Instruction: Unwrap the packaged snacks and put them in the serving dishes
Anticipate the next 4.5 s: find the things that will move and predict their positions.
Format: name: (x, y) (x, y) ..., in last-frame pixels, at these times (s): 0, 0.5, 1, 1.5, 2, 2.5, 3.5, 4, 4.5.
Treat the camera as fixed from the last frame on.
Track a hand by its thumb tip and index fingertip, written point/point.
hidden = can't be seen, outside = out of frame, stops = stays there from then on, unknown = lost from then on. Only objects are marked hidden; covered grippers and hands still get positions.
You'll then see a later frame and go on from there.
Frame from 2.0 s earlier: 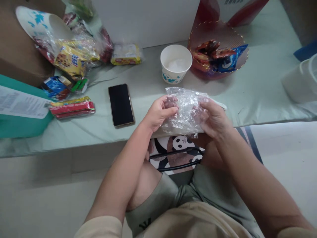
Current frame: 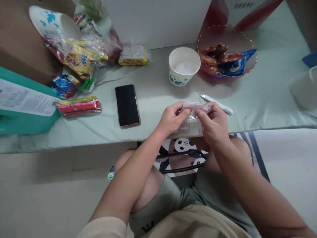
clear plastic wrap: (194, 111) (191, 55) hidden hidden hidden (183, 65) stops
yellow snack packet: (133, 56) (133, 56) (133, 56) (130, 59) (136, 53) (165, 94) (194, 103) (183, 97) (182, 92)
clear plastic wrap: (134, 54) (134, 54) (134, 54) (130, 57) (134, 52) (170, 102) (193, 104) (183, 97) (183, 92)
white utility knife: (217, 104) (217, 104) (217, 104) (217, 104) (217, 104) (217, 104) (217, 104) (216, 103) (203, 103)
left hand: (195, 108)/(193, 111) (173, 93)/(174, 90) (168, 89)/(171, 93) (142, 83)/(149, 92) (138, 76)/(149, 87) (162, 86)/(164, 88) (195, 105)/(193, 97) (189, 100)/(177, 91) (187, 98)/(176, 89)
right hand: (193, 111)/(203, 112) (194, 64)/(193, 56) unknown

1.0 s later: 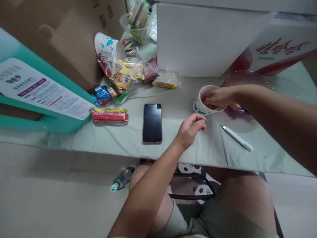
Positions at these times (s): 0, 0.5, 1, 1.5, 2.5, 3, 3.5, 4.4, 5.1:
yellow snack packet: (166, 80) (163, 81) (173, 79) (195, 120) (221, 134) (209, 125) (209, 120) (193, 109) (207, 127)
clear plastic wrap: (167, 79) (163, 79) (172, 78) (199, 128) (221, 135) (210, 125) (210, 120) (196, 109) (209, 127)
white utility knife: (237, 138) (237, 138) (237, 138) (237, 138) (237, 138) (238, 135) (225, 133) (215, 134) (239, 129)
left hand: (205, 120)/(205, 122) (180, 109)/(184, 117) (176, 102)/(183, 112) (199, 115)/(196, 115) (233, 143)/(222, 128) (218, 130)/(204, 118) (217, 128)/(204, 116) (204, 116)/(190, 103) (211, 135)/(202, 118)

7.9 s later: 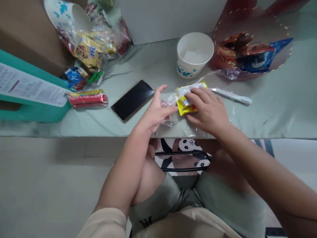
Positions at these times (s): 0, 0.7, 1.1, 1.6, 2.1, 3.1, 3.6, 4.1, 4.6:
yellow snack packet: (192, 98) (261, 82) (249, 55) (256, 54) stops
clear plastic wrap: (186, 110) (196, 112) (198, 111) (199, 115) (193, 111) (203, 96) (202, 102) (194, 113) (188, 107)
left hand: (177, 109)/(169, 88) (170, 105)/(167, 87) (176, 103)/(171, 87) (182, 109)/(179, 99) (173, 101)/(170, 94) (171, 102)/(168, 98) (165, 91)/(169, 94) (169, 86)/(172, 96) (156, 86)/(155, 85)
right hand: (188, 114)/(183, 97) (260, 83)/(244, 77) (240, 60)/(248, 37) (199, 97)/(197, 77) (208, 70)/(205, 78) (253, 35)/(240, 50) (238, 51)/(234, 68) (196, 72)/(203, 80) (214, 96)/(217, 93)

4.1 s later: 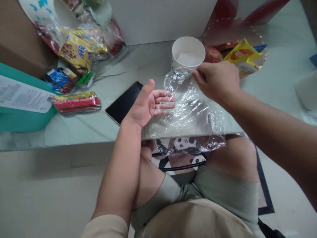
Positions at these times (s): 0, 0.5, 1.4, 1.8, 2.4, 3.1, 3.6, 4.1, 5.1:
clear plastic wrap: (191, 112) (185, 107) (189, 120) (189, 122) (190, 123) (193, 121) (190, 118) (193, 121) (182, 116)
left hand: (169, 87)/(170, 97) (154, 87)/(153, 86) (165, 98)/(162, 96) (156, 103)/(156, 105) (164, 100)/(164, 98) (159, 107)/(159, 96) (152, 92)/(148, 94) (163, 113)/(163, 105) (159, 101)/(156, 103)
right hand: (191, 73)/(197, 81) (207, 95)/(210, 93) (228, 128)/(233, 137) (223, 138)/(220, 141) (224, 140)/(221, 143) (233, 133)/(239, 138) (225, 139)/(222, 140) (233, 124)/(228, 120) (198, 118)/(203, 119)

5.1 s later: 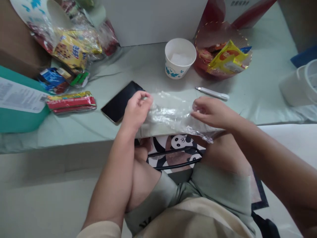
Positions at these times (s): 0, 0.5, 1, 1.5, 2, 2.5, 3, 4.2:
clear plastic wrap: (176, 114) (177, 114) (182, 116) (186, 125) (188, 127) (185, 107) (182, 104) (179, 101)
left hand: (153, 100)/(150, 102) (174, 106)/(173, 107) (173, 112)/(169, 116) (181, 116)/(179, 103) (184, 119)/(179, 98) (180, 105)/(167, 91) (173, 110)/(171, 95) (173, 105)/(170, 93)
right hand: (191, 115)/(196, 116) (183, 110)/(184, 114) (199, 119)/(198, 130) (199, 129)/(207, 113) (194, 126)/(198, 125) (187, 147)/(186, 148) (184, 217)/(181, 212) (170, 197)/(176, 191)

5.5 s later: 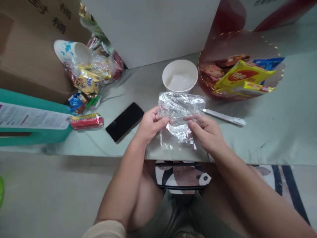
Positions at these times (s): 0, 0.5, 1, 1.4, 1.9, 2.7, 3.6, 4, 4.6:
clear plastic wrap: (180, 119) (175, 131) (178, 125) (179, 126) (173, 121) (168, 124) (177, 83) hidden hidden
left hand: (172, 118)/(168, 110) (159, 115)/(162, 125) (162, 125)/(166, 115) (176, 125)/(176, 111) (169, 123)/(164, 103) (165, 117)/(166, 124) (149, 106)/(149, 112) (132, 106)/(134, 112) (118, 105)/(117, 110)
right hand: (185, 120)/(183, 120) (195, 118)/(189, 125) (183, 123)/(187, 121) (175, 124)/(174, 121) (166, 122)/(174, 115) (177, 112)/(180, 117) (181, 87)/(176, 83) (162, 70)/(162, 60) (114, 80)/(113, 74)

